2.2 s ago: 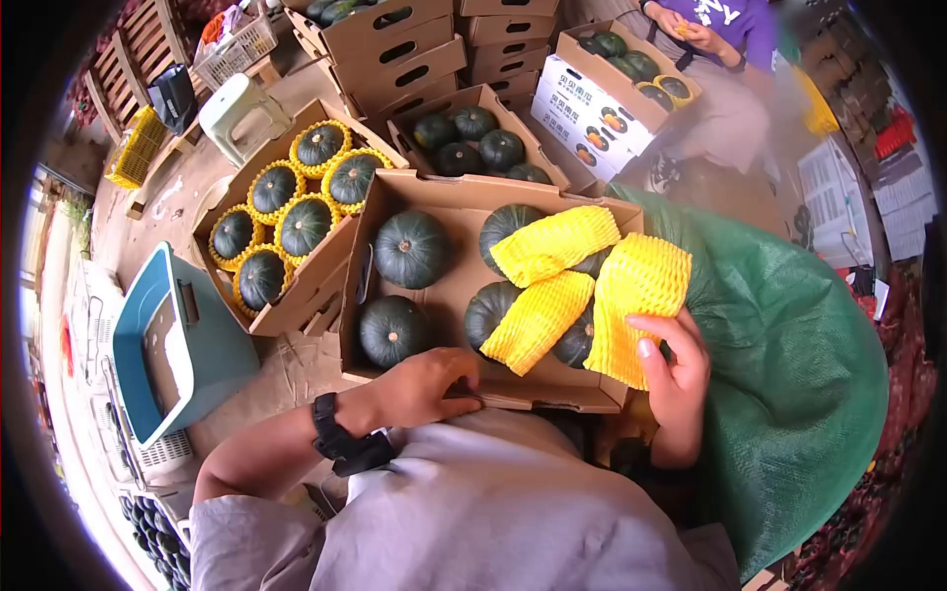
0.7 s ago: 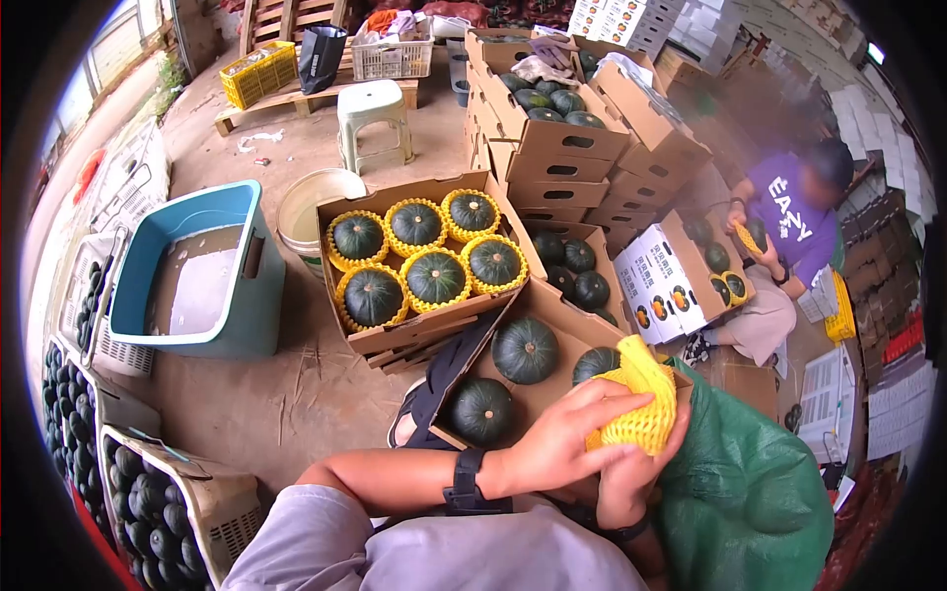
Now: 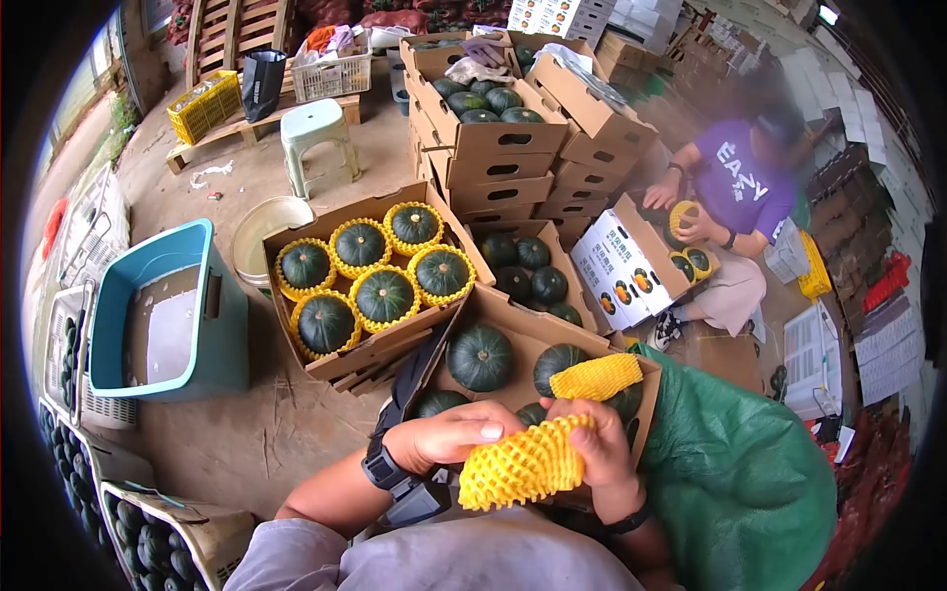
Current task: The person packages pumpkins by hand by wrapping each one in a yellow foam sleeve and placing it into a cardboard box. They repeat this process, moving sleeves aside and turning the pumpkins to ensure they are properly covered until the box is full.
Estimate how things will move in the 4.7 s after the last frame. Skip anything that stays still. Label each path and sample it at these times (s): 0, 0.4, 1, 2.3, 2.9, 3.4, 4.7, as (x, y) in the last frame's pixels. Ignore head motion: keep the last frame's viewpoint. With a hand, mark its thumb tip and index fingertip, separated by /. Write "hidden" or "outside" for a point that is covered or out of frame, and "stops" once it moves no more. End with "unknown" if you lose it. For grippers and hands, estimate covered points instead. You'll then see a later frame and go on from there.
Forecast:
dark green pumpkin: (479, 358) (479, 359) (504, 387) (491, 368) (489, 347) stops
yellow foam net sleeve: (524, 462) (407, 378) (447, 341) (478, 364) (490, 347) stops
yellow foam net sleeve: (596, 377) (596, 377) (596, 377) (596, 377) (595, 367) (524, 421) (516, 454)
left hand: (498, 446)/(522, 456) (366, 354)/(420, 332) (469, 414)/(479, 340) (442, 334)/(478, 328) (421, 380)/(408, 375) (533, 439)/(538, 407) (501, 416)/(500, 419)
right hand: (572, 435)/(554, 430) (495, 369)/(492, 323) (550, 370)/(523, 354) (486, 407)/(509, 303) (554, 385)/(548, 336) (590, 419)/(569, 395) (521, 438)/(520, 434)

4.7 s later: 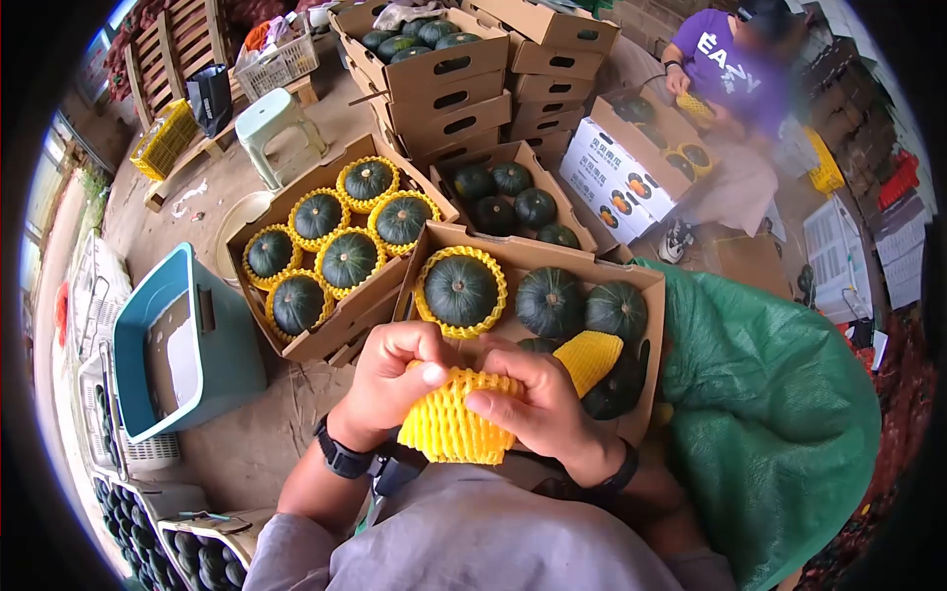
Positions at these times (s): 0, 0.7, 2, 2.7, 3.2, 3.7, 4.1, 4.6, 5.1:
dark green pumpkin: hidden (424, 384) (445, 352) (436, 389) (436, 374) (426, 366) stops
yellow foam net sleeve: (460, 417) (303, 338) (443, 351) (425, 389) (436, 374) (423, 365) stops
yellow foam net sleeve: (583, 363) (583, 363) (583, 363) (583, 363) (562, 375) (559, 431) (582, 347) (594, 352) (567, 393)
left hand: (429, 373)/(446, 374) (267, 380)/(288, 294) (431, 366)/(409, 303) (381, 401)/(369, 400) (417, 387)/(409, 364) (523, 434)/(541, 359) (543, 367)/(534, 298) (557, 376)/(555, 281) (528, 396)/(546, 368)
right hand: (466, 396)/(473, 389) (442, 408)/(392, 376) (452, 356)/(462, 298) (427, 428)/(415, 350) (519, 440)/(513, 376) (573, 422)/(569, 395) (567, 353)/(586, 330) (650, 337)/(607, 307) (637, 354)/(619, 362)

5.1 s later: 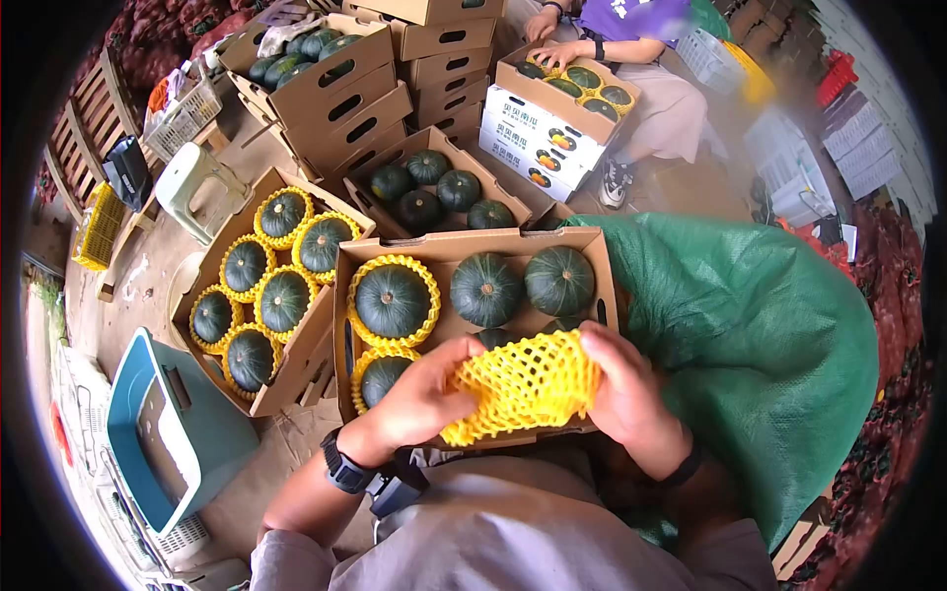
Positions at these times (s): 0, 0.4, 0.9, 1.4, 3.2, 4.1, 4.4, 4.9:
dark green pumpkin: (496, 346) (484, 390) (498, 392) (478, 384) stops
yellow foam net sleeve: (521, 386) (488, 387) (498, 399) (478, 385) stops
yellow foam net sleeve: hidden hidden hidden hidden (639, 295) (532, 356) (514, 330) (424, 361)
left hand: (480, 400)/(492, 366) (473, 362)/(468, 326) (435, 335)/(461, 313) (398, 367)/(458, 336) (504, 589)/(501, 560) (488, 392)/(503, 382) (473, 379)/(459, 323) (279, 387)/(410, 310)
right hand: (581, 332)/(565, 343) (514, 393)/(524, 339) (575, 332)/(535, 344) (519, 378)/(502, 313) (639, 310)/(662, 289) (546, 312)/(551, 302) (583, 340)/(524, 314) (449, 370)/(443, 347)

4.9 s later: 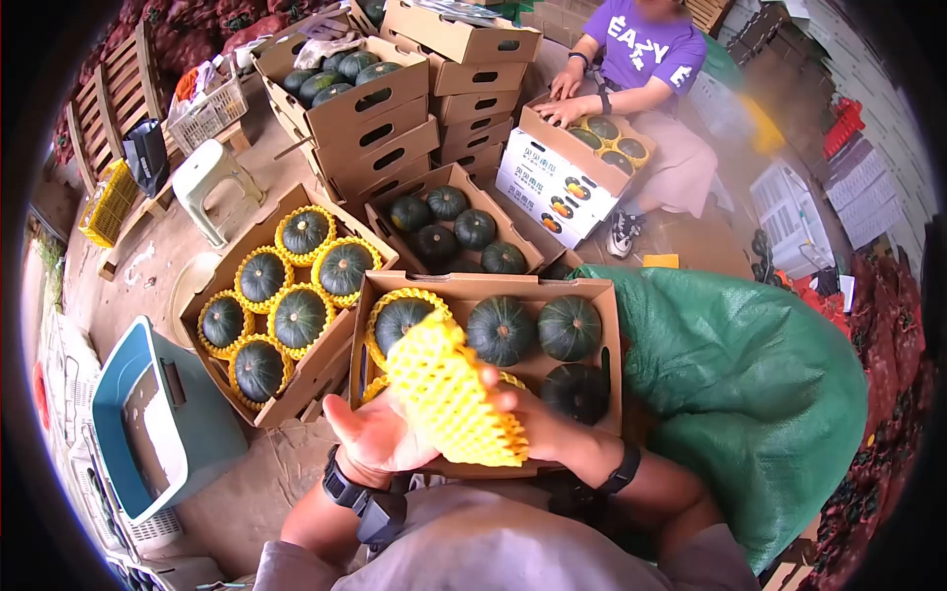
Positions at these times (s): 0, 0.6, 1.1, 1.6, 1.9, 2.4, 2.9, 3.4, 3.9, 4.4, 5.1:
dark green pumpkin: (502, 329) (436, 371) (445, 377) (436, 358) (443, 357) (459, 371) (482, 381) (486, 333) (494, 332) stops
yellow foam net sleeve: (451, 394) (383, 326) (443, 353) (438, 349) (443, 352) (458, 365) (473, 381) (482, 333) (494, 332) stops
left hand: (316, 407)/(443, 346) (409, 397)/(417, 335) (445, 390)/(404, 330) (436, 366)/(397, 317) (437, 368)/(400, 320) (457, 379)/(418, 327) (447, 350)/(456, 333) (443, 353)/(444, 310) (489, 419)/(475, 380) (552, 554)/(601, 524) (560, 584)/(596, 565)
right hand: (468, 404)/(463, 382) (505, 364)/(498, 312) (503, 346)/(509, 336) (486, 377)/(486, 315) (501, 389)/(499, 329) (478, 377)/(498, 315) (484, 414)/(491, 308) (480, 369)/(463, 311) (530, 354)/(503, 304) (645, 421)/(642, 415) (645, 405)/(649, 391)

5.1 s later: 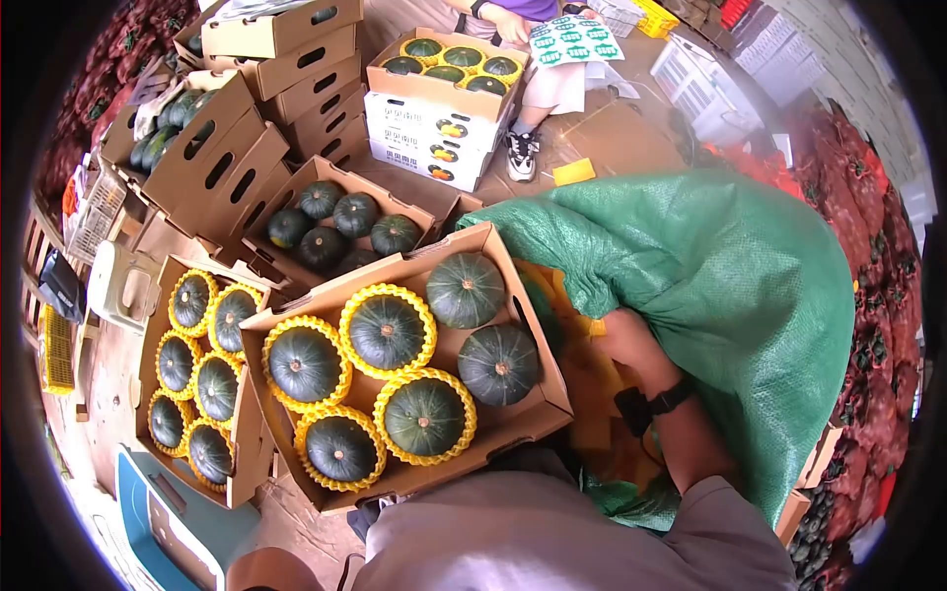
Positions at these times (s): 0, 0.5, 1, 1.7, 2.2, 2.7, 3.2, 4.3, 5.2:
dark green pumpkin: (499, 365) (499, 365) (499, 365) (499, 365) (499, 365) (499, 365) (499, 365) (499, 365) (433, 437)
yellow foam net sleeve: hidden hidden hidden (381, 465) (435, 467) (465, 410) (435, 415) (373, 462) (351, 394)
right hand: (595, 339)/(594, 323) (590, 384)/(578, 356) unknown

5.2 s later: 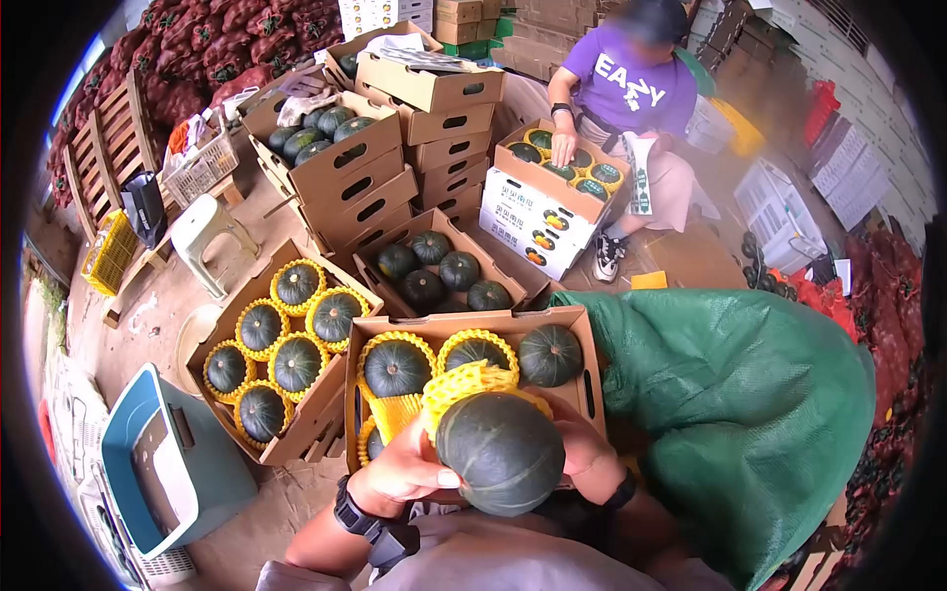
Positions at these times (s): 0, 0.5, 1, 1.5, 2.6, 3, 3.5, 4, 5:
dark green pumpkin: (500, 451) (498, 391) (500, 404) (587, 413) (581, 431) stops
yellow foam net sleeve: (466, 389) (494, 383) (495, 409) (595, 414) (584, 429) stops
yellow foam net sleeve: (395, 417) (395, 417) (395, 417) (395, 417) (447, 441) (535, 439) (559, 400) (589, 361) (524, 451)
left hand: (471, 472)/(482, 390) (506, 421)/(446, 355) (467, 395)/(465, 356) (539, 419)/(536, 380) (416, 437)/(411, 388) (509, 431)/(500, 424) (543, 416)/(519, 371) (565, 413)/(555, 356) (431, 425)/(450, 428)
right hand: (533, 419)/(511, 394) (545, 393)/(557, 359) (524, 401)/(528, 355) (610, 452)/(600, 357) (507, 418)/(493, 389) (547, 403)/(525, 396) (529, 405)/(540, 387) (558, 366)/(558, 345) (515, 421)/(504, 431)

